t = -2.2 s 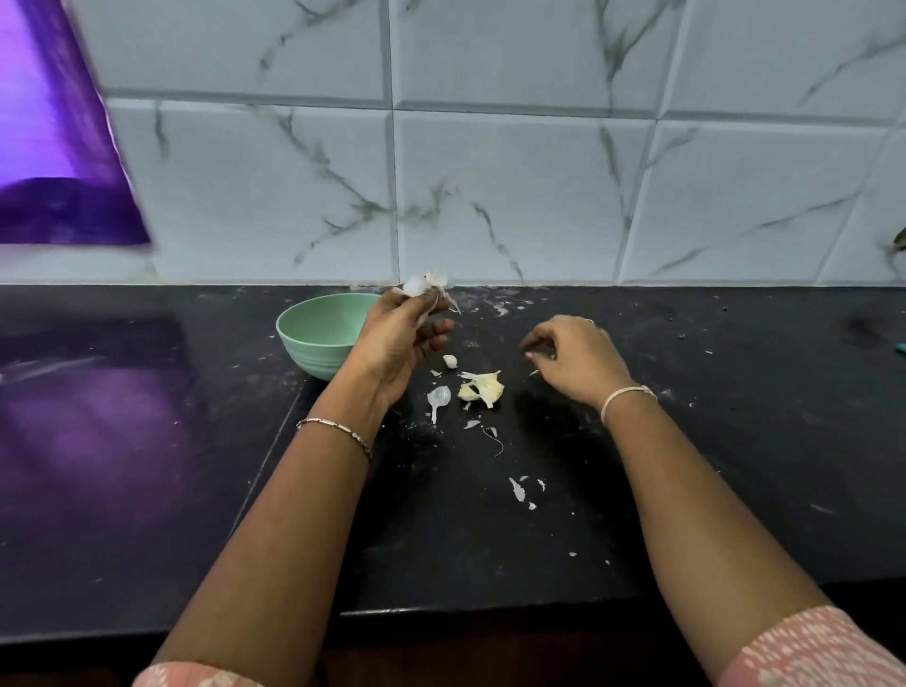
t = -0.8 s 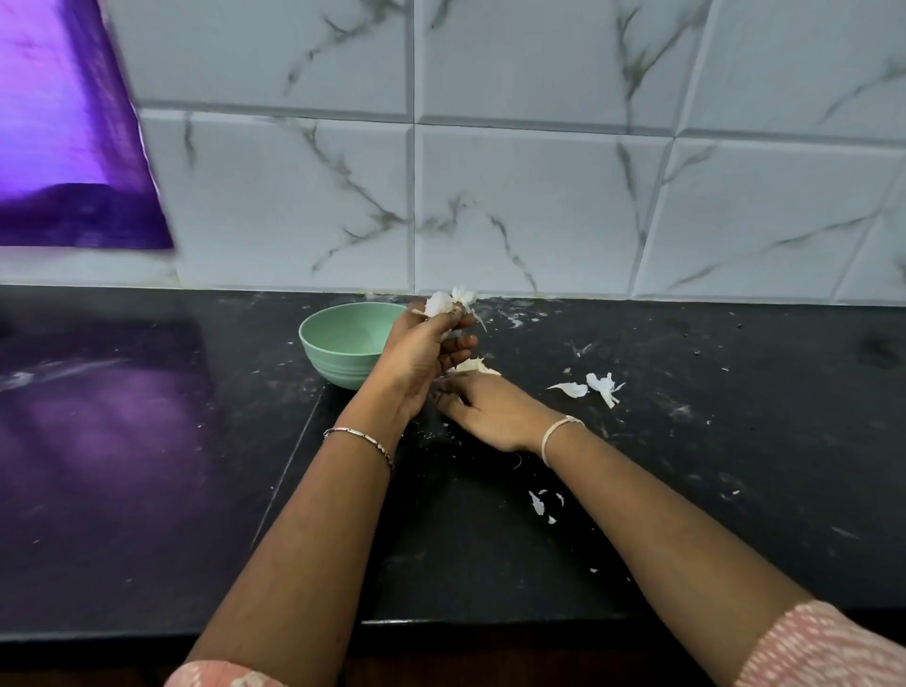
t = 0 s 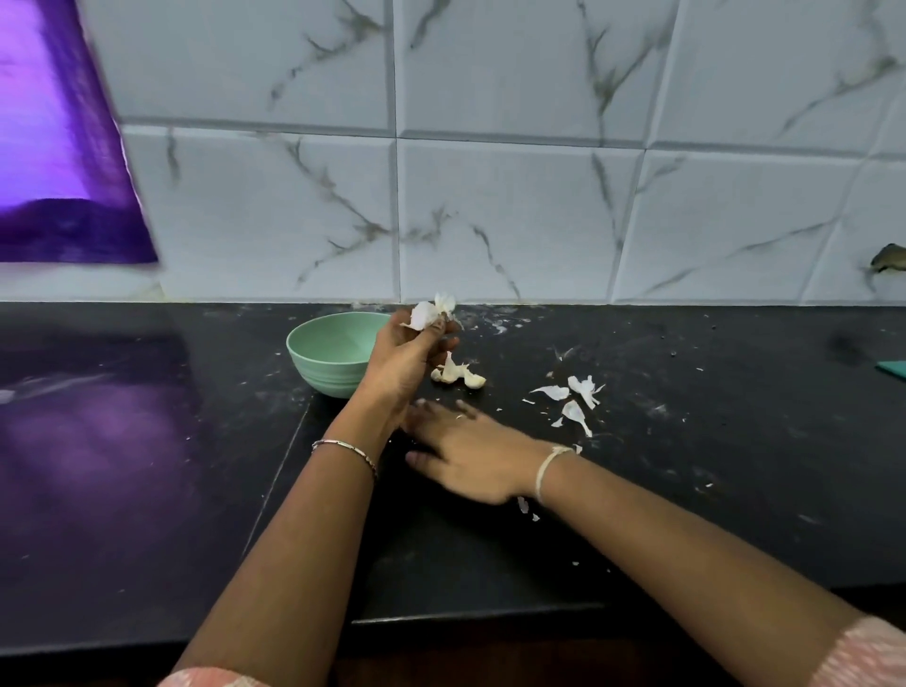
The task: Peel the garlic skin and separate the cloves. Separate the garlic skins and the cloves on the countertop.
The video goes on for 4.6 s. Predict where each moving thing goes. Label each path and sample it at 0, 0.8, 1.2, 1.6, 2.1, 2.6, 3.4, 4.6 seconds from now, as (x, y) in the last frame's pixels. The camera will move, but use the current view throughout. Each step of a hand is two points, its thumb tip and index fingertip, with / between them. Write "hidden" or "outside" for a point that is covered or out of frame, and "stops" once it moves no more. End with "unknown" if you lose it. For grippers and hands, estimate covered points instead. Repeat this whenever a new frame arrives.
partly peeled garlic bulb: (432, 313) (441, 330) (425, 311) (412, 310) (447, 345) (439, 349) (433, 349) (466, 364)
left hand: (441, 322)/(440, 317) (448, 338)/(448, 332) (435, 315)/(435, 307) (425, 316)/(423, 306) (453, 355)/(444, 352) (443, 358)/(435, 353) (424, 358)/(423, 359) (465, 378)/(456, 363)
right hand: (411, 452)/(401, 413) (527, 478)/(488, 422) (523, 515)/(498, 446) (520, 430)/(532, 385) (413, 442)/(426, 395) (505, 417)/(535, 372) (457, 427)/(473, 388) (441, 393)/(454, 323)

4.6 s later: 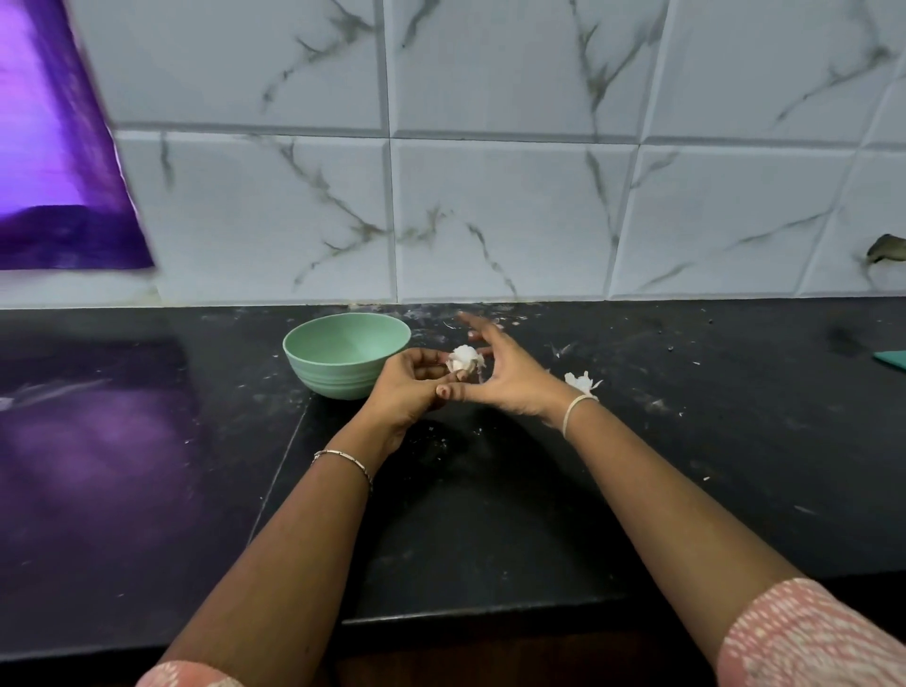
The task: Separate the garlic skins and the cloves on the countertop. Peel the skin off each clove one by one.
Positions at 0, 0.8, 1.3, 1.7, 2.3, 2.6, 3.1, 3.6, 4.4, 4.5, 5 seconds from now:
partly peeled garlic bulb: (463, 363) (470, 373) (487, 361) (488, 354) (493, 359) (468, 374) (479, 379) (480, 379) (461, 354) (459, 352) (480, 359)
papery garlic skin piece: hidden (489, 350) (503, 344) (509, 332) (505, 346) (536, 325) (580, 345) (571, 358) hidden hidden hidden
left hand: (462, 376)/(453, 362) (476, 383)/(478, 364) (488, 365)/(479, 373) (478, 335)/(488, 375) (498, 350)/(478, 376) (467, 374)/(452, 378) (486, 375)/(466, 380) (486, 374)/(465, 378) (462, 350)/(462, 363) (461, 347)/(464, 363) (491, 362)/(473, 368)
right hand: (438, 391)/(451, 322) (476, 337)/(480, 391) (485, 327)/(499, 382) (489, 316)/(489, 366) (496, 324)/(512, 353) (510, 309)/(541, 350) (557, 355)/(572, 357) (593, 309)/(569, 362) (599, 334)/(587, 340) (587, 346)/(591, 336) (494, 361)/(489, 358)

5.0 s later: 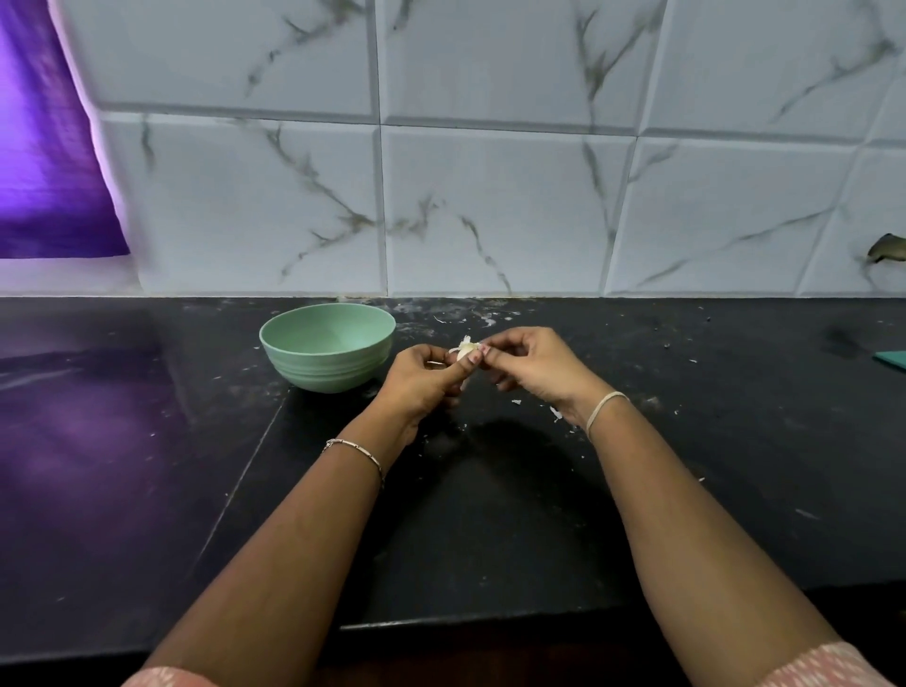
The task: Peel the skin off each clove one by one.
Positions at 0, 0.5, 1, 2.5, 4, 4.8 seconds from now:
partly peeled garlic bulb: (467, 351) (462, 354) (457, 350) (449, 344) (455, 342) (448, 331)
left hand: (478, 354)/(460, 360) (458, 358)/(457, 357) (459, 347)/(452, 357) (449, 343)/(446, 347) (456, 341)/(455, 352) (448, 325)/(452, 335)
right hand: (482, 354)/(476, 350) (457, 363)/(463, 358) (455, 360)/(457, 351) (452, 346)/(450, 350) (449, 356)/(458, 351) (448, 343)/(451, 339)

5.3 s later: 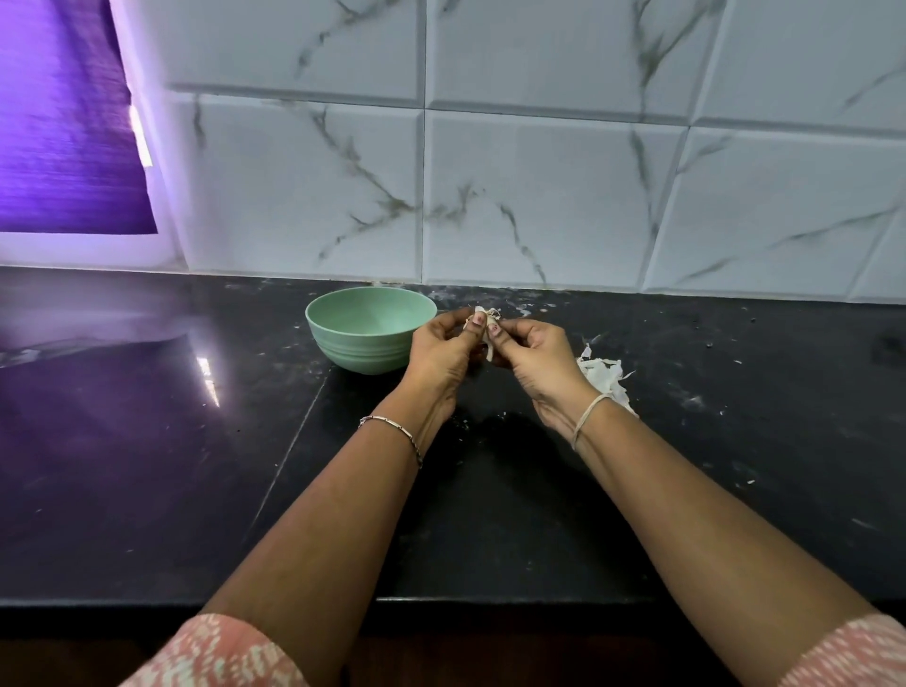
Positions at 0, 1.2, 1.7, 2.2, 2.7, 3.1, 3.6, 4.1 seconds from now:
partly peeled garlic bulb: (484, 320) (480, 350) (439, 345) (483, 332) (481, 328) (487, 331) (491, 333) (512, 335)
left hand: (484, 316)/(485, 317) (465, 335)/(479, 344) (426, 338)/(435, 336) (475, 326)/(480, 330) (484, 326)/(482, 328) (494, 340)/(493, 334) (491, 339)/(493, 329) (505, 341)/(512, 339)
right hand: (486, 327)/(478, 328) (483, 364)/(487, 353) (498, 350)/(491, 360) (481, 336)/(484, 336) (487, 339)/(489, 337) (505, 328)/(504, 329) (588, 339)/(600, 341) (591, 297)/(584, 311)

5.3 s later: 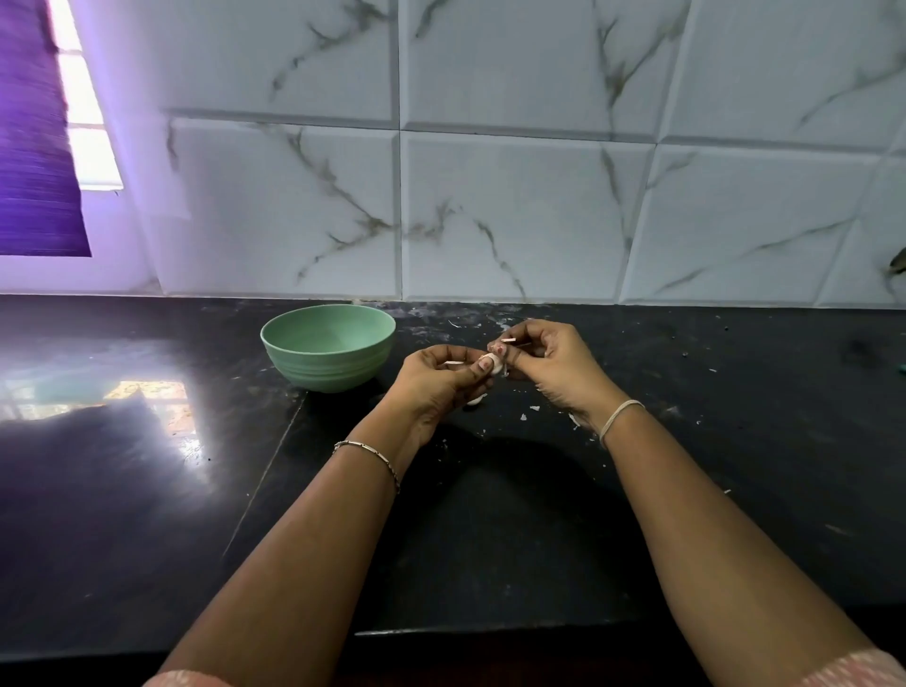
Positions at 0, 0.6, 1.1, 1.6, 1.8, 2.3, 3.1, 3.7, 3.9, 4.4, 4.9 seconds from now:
partly peeled garlic bulb: (494, 361) (498, 356) (512, 401) (512, 403) (508, 384) (485, 343) (465, 345) (463, 353) (465, 361) (467, 359) (458, 370)
left hand: (491, 365)/(489, 362) (492, 363)/(489, 360) (489, 368)/(481, 361) (515, 403)/(508, 381) (506, 393)/(507, 364) (483, 350)/(481, 351) (459, 334)/(456, 335) (450, 342)/(453, 344) (454, 343)/(455, 346) (462, 348)/(460, 357) (453, 354)/(457, 364)
right hand: (496, 351)/(497, 347) (586, 351)/(570, 351) (579, 350)/(575, 355) (530, 357)/(526, 362) (515, 362)/(510, 385) (488, 348)/(491, 346) (461, 341)/(465, 352) (458, 350)/(461, 362) (460, 356)/(460, 364) (458, 367)/(467, 367) (478, 370)/(468, 367)

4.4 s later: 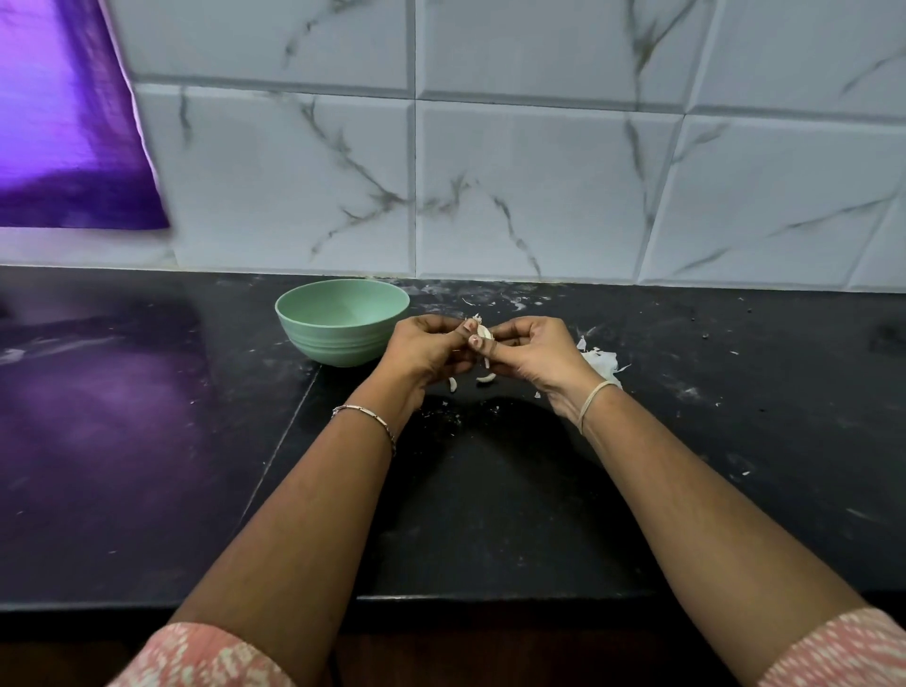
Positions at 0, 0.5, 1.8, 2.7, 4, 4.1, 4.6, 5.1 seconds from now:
partly peeled garlic bulb: (481, 334) (472, 346) (474, 324) (442, 335) (480, 319) (481, 322) (461, 334) (448, 326)
left hand: (477, 324)/(474, 333) (467, 330)/(471, 340) (484, 317)/(478, 320) (450, 321)/(449, 323) (463, 306)/(470, 346) (458, 313)/(472, 348) (447, 319)/(447, 345) (437, 310)/(434, 334)
right hand: (472, 343)/(481, 343) (492, 346)/(482, 343) (476, 330)/(471, 328) (507, 341)/(502, 343) (472, 327)/(470, 341) (472, 333)/(465, 339) (472, 356)/(472, 325) (477, 339)/(473, 336)

